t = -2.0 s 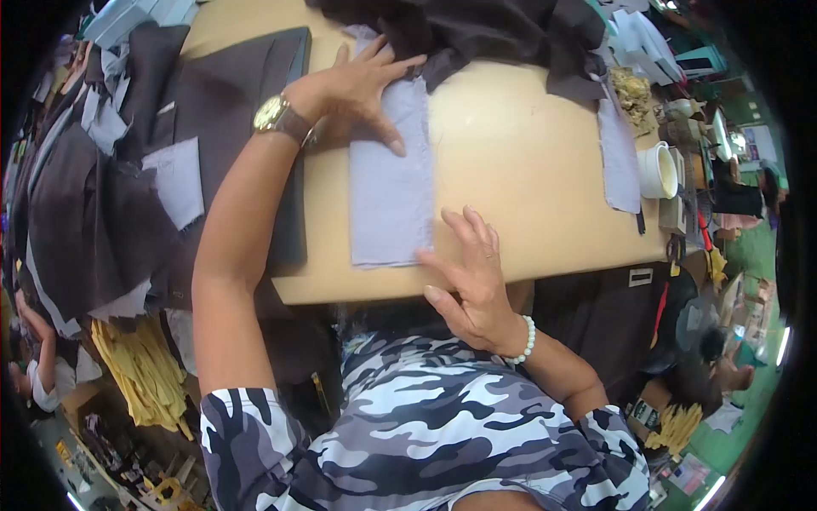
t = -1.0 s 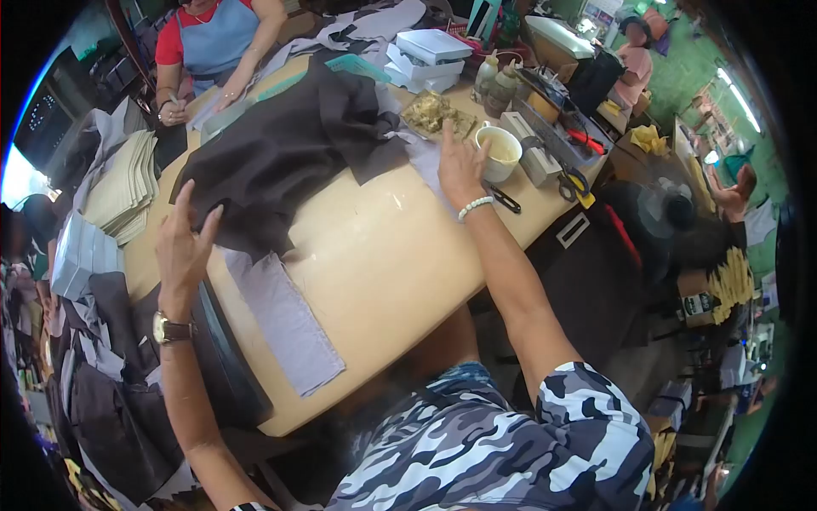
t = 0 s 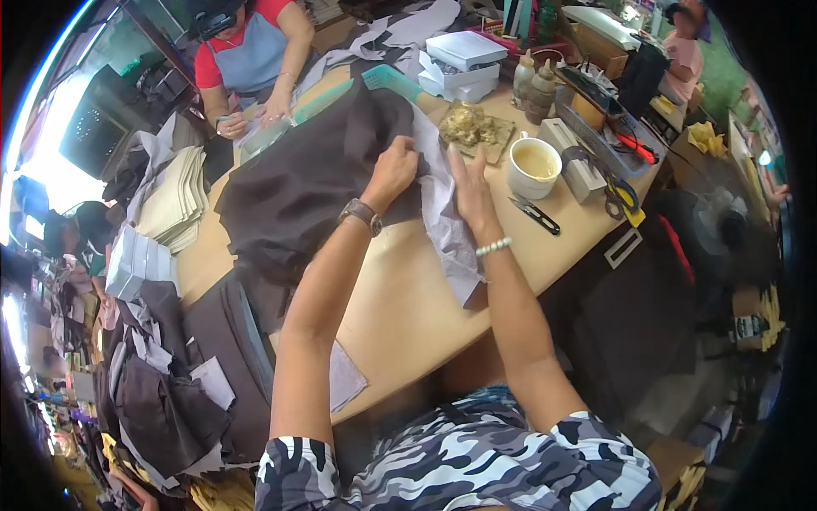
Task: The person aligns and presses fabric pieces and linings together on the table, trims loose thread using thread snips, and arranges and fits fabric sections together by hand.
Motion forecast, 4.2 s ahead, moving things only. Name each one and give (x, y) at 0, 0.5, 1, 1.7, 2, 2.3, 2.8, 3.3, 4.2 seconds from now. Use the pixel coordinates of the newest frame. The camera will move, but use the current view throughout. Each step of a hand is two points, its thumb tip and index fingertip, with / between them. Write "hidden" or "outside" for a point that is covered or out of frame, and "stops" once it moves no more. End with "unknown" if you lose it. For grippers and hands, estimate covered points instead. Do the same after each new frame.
dark brown fabric piece with lavender lining: (325, 166) (315, 177) (289, 185) (278, 59) (268, 166) (323, 236) (314, 250) (275, 236) (282, 206)
left hand: (411, 152)/(410, 143) (419, 152)/(404, 161) (390, 135)/(394, 114) (156, 23)/(158, 5) (175, 182)/(174, 161) (246, 240)/(243, 215) (310, 331)/(302, 321) (317, 339)/(308, 324) (319, 336)/(312, 320)
right hand: (441, 168)/(475, 145) (433, 172)/(458, 131) (403, 200)/(436, 132) (372, 67)/outside (350, 331)/(314, 314) (342, 411)/(306, 393) (391, 312)/(360, 269) (253, 159)/(215, 157) (248, 253)/(216, 256)

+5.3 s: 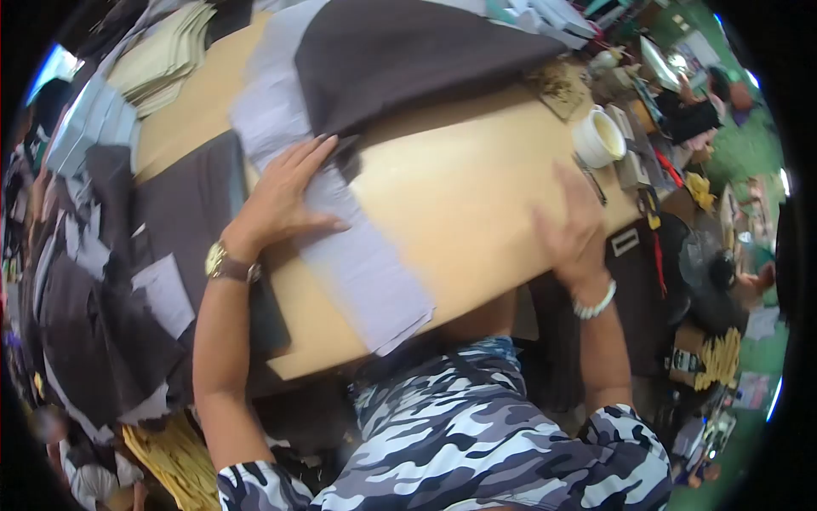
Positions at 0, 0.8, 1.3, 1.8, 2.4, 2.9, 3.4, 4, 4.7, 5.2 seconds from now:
dark brown fabric piece with lavender lining: (351, 77) (369, 71) (334, 85) (324, 90) (323, 92) (323, 92) hidden hidden hidden (327, 91)
right hand: (533, 213)/(555, 163) (627, 158)/(623, 150) (407, 180)/(352, 168) (369, 171)/(326, 172) (368, 169)/(335, 169) (361, 176)/(331, 178) (352, 189)/(329, 178) (358, 185)/(335, 176) (374, 215)/(347, 202) (407, 219)/(384, 217)

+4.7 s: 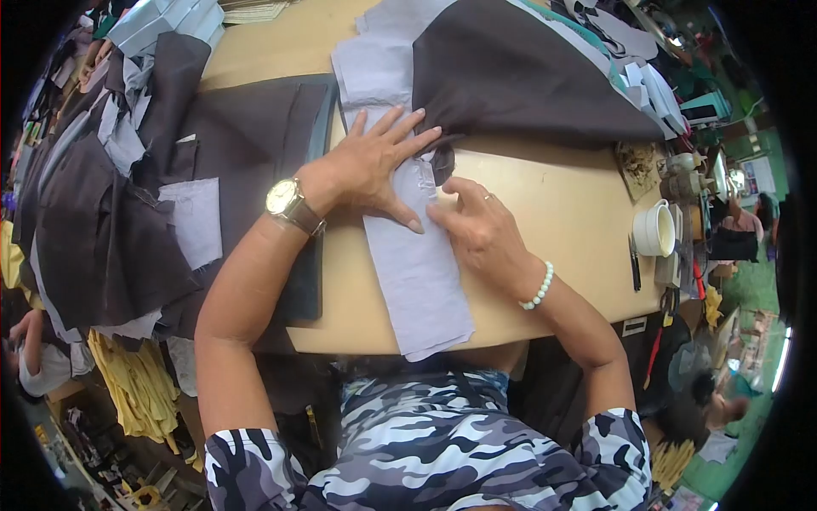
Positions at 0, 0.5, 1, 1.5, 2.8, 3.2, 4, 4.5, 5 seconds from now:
dark brown fabric piece with lavender lining: hidden (453, 83) (492, 70) (470, 81) (438, 87) (437, 85) (438, 91) (456, 82) (474, 75)
right hand: (452, 224)/(433, 201) (483, 241)/(465, 231) (640, 233)/(655, 228) (657, 254)/(654, 244) (438, 237)/(407, 224) (441, 246)/(408, 240) (422, 294)/(402, 271) (421, 338)/(397, 312) (509, 250)/(496, 220)

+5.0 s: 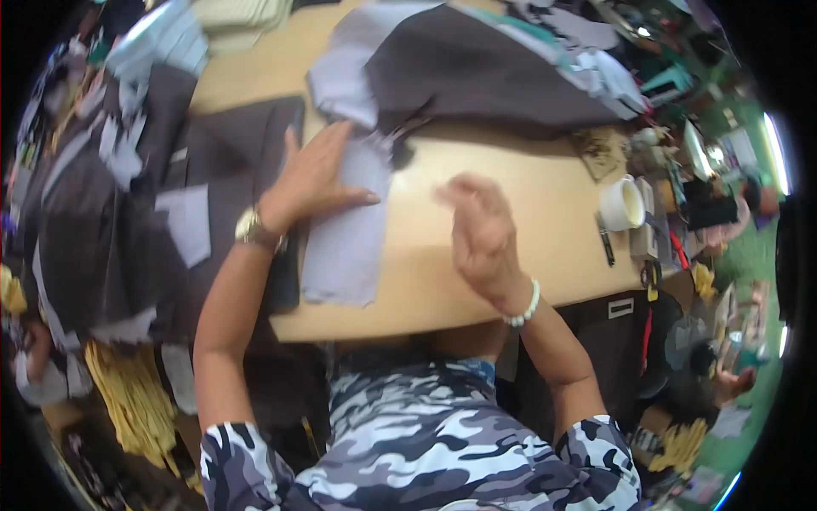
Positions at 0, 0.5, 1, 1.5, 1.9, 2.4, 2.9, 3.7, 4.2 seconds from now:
dark brown fabric piece with lavender lining: (421, 79) (451, 64) (331, 128) (306, 104) (335, 107) (329, 122) (371, 104) (439, 95) (445, 83)
left hand: (365, 201)/(349, 127) (337, 87)/(333, 68) (156, 119)/(142, 68) (401, 156)/(411, 139) (239, 69)/(230, 56) (317, 205)/(342, 169) (366, 118)/(403, 80) (424, 63)/(434, 60) (479, 120)/(457, 124)
right hand: (460, 224)/(442, 196) (597, 120)/(610, 77) (535, 105)/(548, 67) (493, 146)/(495, 109) (509, 195)/(522, 154) (465, 253)/(487, 195) (524, 180)/(533, 134) (528, 240)/(551, 195) (516, 248)/(565, 212)

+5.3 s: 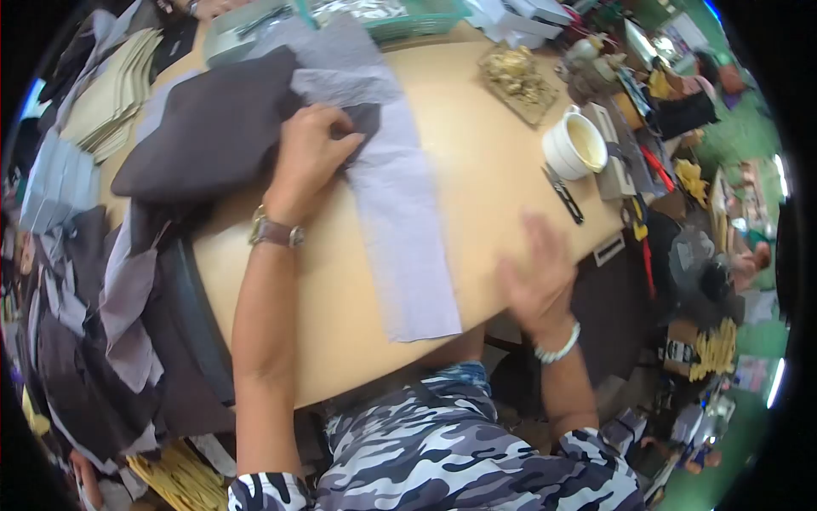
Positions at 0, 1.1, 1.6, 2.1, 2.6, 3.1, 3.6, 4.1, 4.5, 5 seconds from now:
right hand: (507, 257)/(521, 216) (535, 157)/(506, 143) (393, 178)/(360, 171) (387, 179)/(354, 177) (383, 179)/(355, 180) (385, 176)/(359, 177) (390, 202)/(365, 203) (388, 208)/(364, 201) (390, 234)/(365, 220) (438, 288)/(407, 272)

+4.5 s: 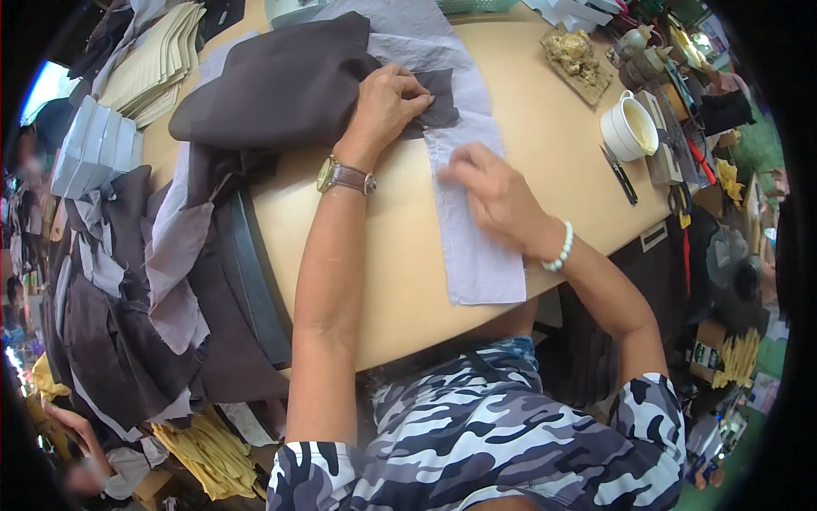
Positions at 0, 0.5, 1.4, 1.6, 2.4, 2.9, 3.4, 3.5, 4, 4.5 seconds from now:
right hand: (469, 194)/(445, 178) (513, 249)/(486, 231) (659, 160)/(651, 152) (603, 155)/(579, 144) (490, 268)/(458, 260) (478, 235)/(450, 224) (481, 263)/(461, 244) (482, 302)/(464, 280) (476, 271)/(456, 244) (480, 320)/(470, 298)

